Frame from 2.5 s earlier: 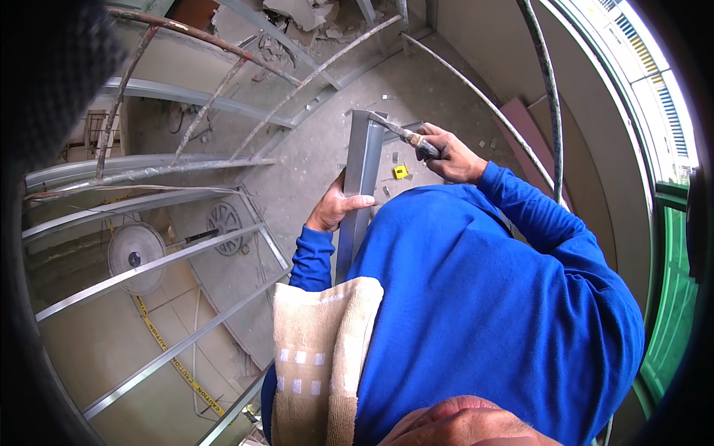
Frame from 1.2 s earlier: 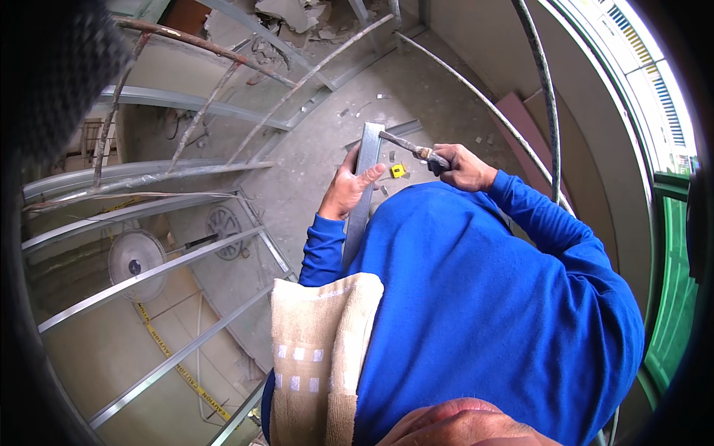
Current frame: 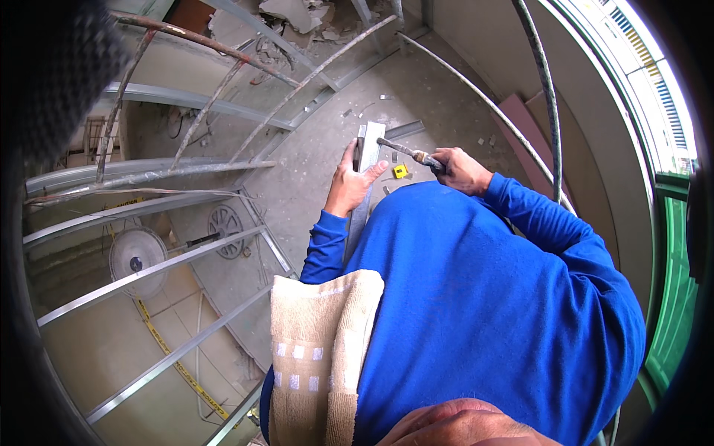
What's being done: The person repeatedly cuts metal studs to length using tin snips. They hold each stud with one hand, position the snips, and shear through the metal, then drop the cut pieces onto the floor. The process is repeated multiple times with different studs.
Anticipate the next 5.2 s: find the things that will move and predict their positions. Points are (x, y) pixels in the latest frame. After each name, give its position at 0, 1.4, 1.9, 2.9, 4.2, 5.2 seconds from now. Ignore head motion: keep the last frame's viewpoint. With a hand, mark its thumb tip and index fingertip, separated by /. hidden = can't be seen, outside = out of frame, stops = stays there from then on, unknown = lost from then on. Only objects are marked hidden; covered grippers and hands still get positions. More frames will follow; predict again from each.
silver metal stud: (363, 190) (365, 171) (344, 158) (352, 112) (334, 98) (322, 97)
dark-handled pliers: (414, 154) (413, 142) (362, 146) (400, 116) (413, 167) (407, 165)
left hand: (386, 163)/(359, 140) (386, 160)/(360, 128) (323, 150)/(364, 167) (343, 100)/(365, 101) (354, 131)/(366, 117) (356, 120)/(337, 107)
right hand: (441, 176)/(434, 170) (439, 166)/(420, 155) (403, 155)/(382, 146) (437, 115)/(413, 104) (455, 180)/(424, 181) (441, 175)/(436, 171)

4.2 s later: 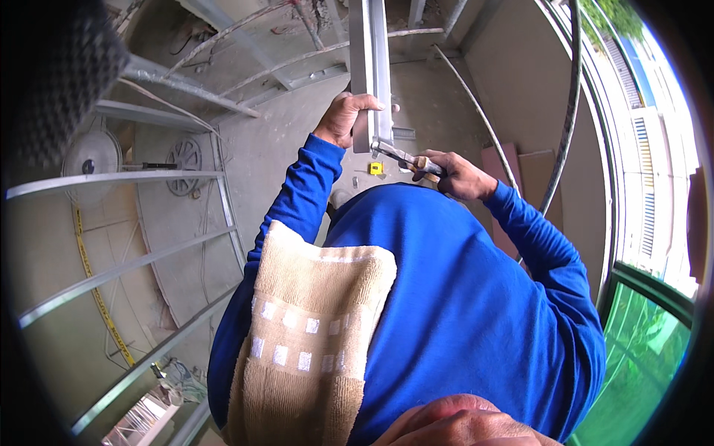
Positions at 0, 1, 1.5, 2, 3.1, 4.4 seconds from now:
silver metal stud: (370, 67) (357, 61) (369, 63) (366, 66) (363, 67) (307, 86)
dark-handled pliers: (413, 161) (405, 158) (410, 160) (407, 162) (405, 158) (427, 150)
left hand: (376, 103)/(389, 98) (379, 96)/(364, 77) (387, 102)/(382, 92) (381, 104)/(379, 103) (383, 108)/(369, 82) (306, 86)/(322, 75)
right hand: (448, 189)/(419, 178) (434, 179)/(430, 174) (425, 184)/(417, 176) (423, 187)/(411, 174) (427, 182)/(418, 172) (448, 183)/(426, 163)

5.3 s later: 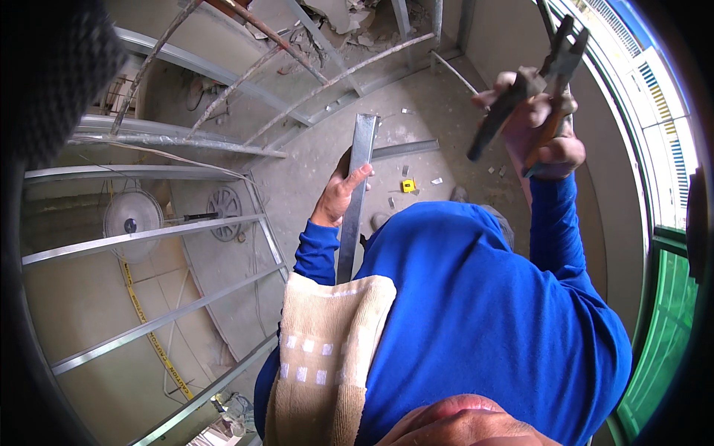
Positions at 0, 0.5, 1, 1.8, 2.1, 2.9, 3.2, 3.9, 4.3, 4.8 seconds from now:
silver metal stud: (355, 198) (366, 201) (368, 203) (372, 207) (372, 202) (374, 204) (374, 205) (373, 202) (373, 203) (372, 197)
dark-handled pliers: (538, 87) (419, 155) (419, 160) (423, 167) (426, 169) (427, 172) (425, 173) (423, 173) (425, 172) (428, 160)
left hand: (365, 164)/(367, 155) (366, 174)/(384, 184) (367, 173)/(389, 189) (381, 177)/(387, 183) (390, 180)/(380, 171) (393, 182)/(382, 176) (387, 177)/(389, 179) (389, 173)/(387, 172) (392, 174)/(387, 170) (390, 170)/(384, 164)
right hand: (545, 159)/(527, 128) (437, 185)/(421, 174) (434, 184)/(426, 175) (440, 190)/(435, 184) (448, 192)/(439, 186) (446, 194)/(440, 188) (444, 194)/(433, 185) (442, 197)/(431, 184) (442, 195)/(433, 184) (446, 188)/(432, 174)

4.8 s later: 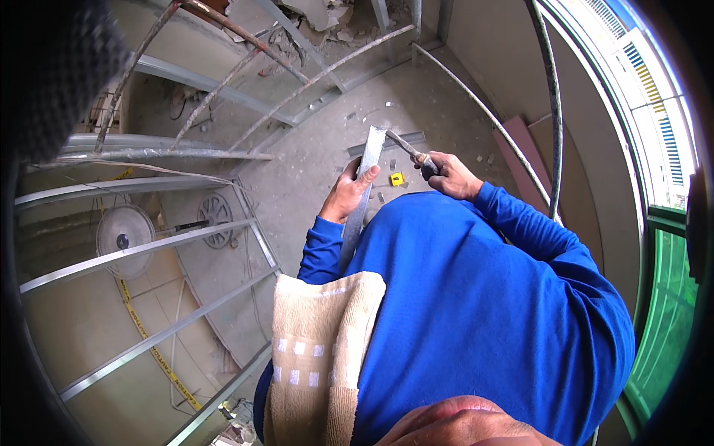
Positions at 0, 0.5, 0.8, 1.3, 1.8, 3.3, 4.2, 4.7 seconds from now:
silver metal stud: (360, 195) (353, 151) (334, 150) (306, 146) (325, 141) (349, 177) (340, 192) (346, 169)
dark-handled pliers: (415, 154) (433, 143) (430, 139) (418, 136) (413, 104) hidden hidden hidden
yellow-handled tin snips: hidden hidden hidden hidden hidden hidden (401, 67) (418, 161)
left hand: (376, 167)/(370, 161) (371, 174)/(333, 134) (331, 159)/(324, 118) (324, 152)/(342, 115) (345, 160)/(314, 142) (374, 200)/(332, 183) (352, 175)/(305, 162) (354, 143)/(303, 147)
right hand: (435, 181)/(420, 168) (455, 170)/(431, 157) (467, 164)/(443, 156) (450, 135)/(434, 134) (401, 105)/(403, 106) (118, 317)/(90, 308) (445, 107)/(428, 89) (472, 205)/(462, 194)

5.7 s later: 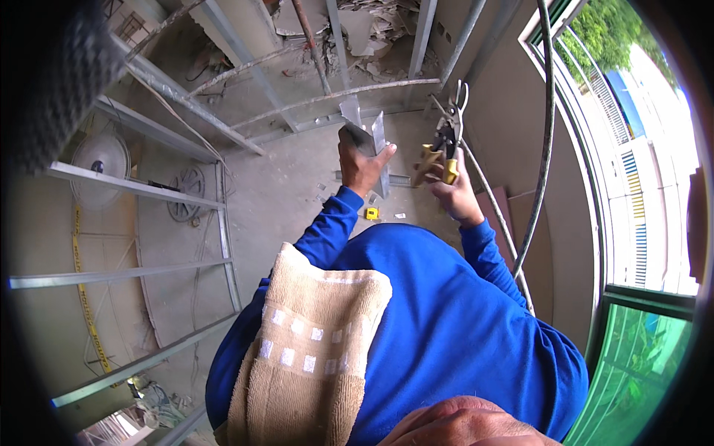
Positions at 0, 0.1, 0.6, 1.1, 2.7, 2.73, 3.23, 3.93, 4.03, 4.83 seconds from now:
silver metal stud: (368, 145) (366, 141) (342, 153) (340, 135) (294, 69) (296, 66) (299, 62) (317, 55) (318, 56) (315, 69)
yellow-handled tin snips: (450, 134) (457, 145) (431, 200) (427, 196) (395, 162) (396, 159) (393, 162) (395, 167) (395, 168) (413, 150)
left hand: (391, 149)/(357, 129) (389, 153)/(359, 126) (354, 164)/(376, 139) (360, 158)/(382, 137) (335, 67)/(315, 76) (336, 67)/(315, 75) (339, 72)/(319, 76) (353, 71)/(332, 72) (353, 72)/(331, 72) (342, 62)/(325, 72)
right hand: (433, 185)/(433, 150) (446, 193)/(445, 162) (461, 237)/(453, 211) (450, 232)/(446, 211) (409, 200)/(402, 161) (409, 199)/(402, 160) (408, 202)/(398, 162) (404, 210)/(396, 183) (402, 210)/(397, 187) (423, 196)/(413, 155)

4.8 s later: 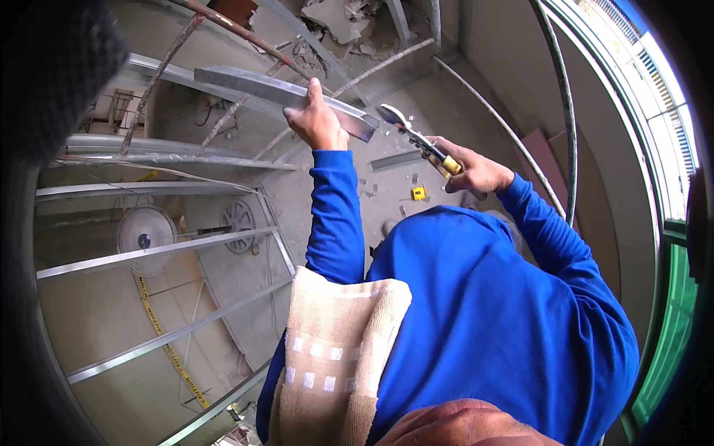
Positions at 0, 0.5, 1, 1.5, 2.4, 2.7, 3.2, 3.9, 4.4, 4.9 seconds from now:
silver metal stud: (290, 98) (273, 109) (282, 105) (281, 102) (286, 97) (290, 100) (304, 109) (345, 85) (294, 120) (292, 129)
yellow-handled tin snips: (422, 142) (414, 144) (409, 152) (413, 152) (412, 155) (413, 155) (416, 148) (387, 83) (425, 121) (425, 155)
left hand: (310, 81)/(302, 94) (291, 92)/(286, 103) (305, 92)/(297, 102) (306, 90)/(298, 98) (323, 92)/(305, 96) (322, 92)/(306, 96) (316, 96)/(311, 101) (341, 108)/(354, 86) (318, 116)/(310, 108) (318, 122)/(298, 121)
right hand: (447, 188)/(424, 146) (434, 186)/(421, 147) (430, 188)/(416, 154) (433, 189)/(419, 154) (433, 194)/(420, 163) (434, 194)/(430, 174) (433, 182)/(435, 170) (390, 122)/(383, 107) (449, 165)/(426, 129) (449, 193)/(435, 172)

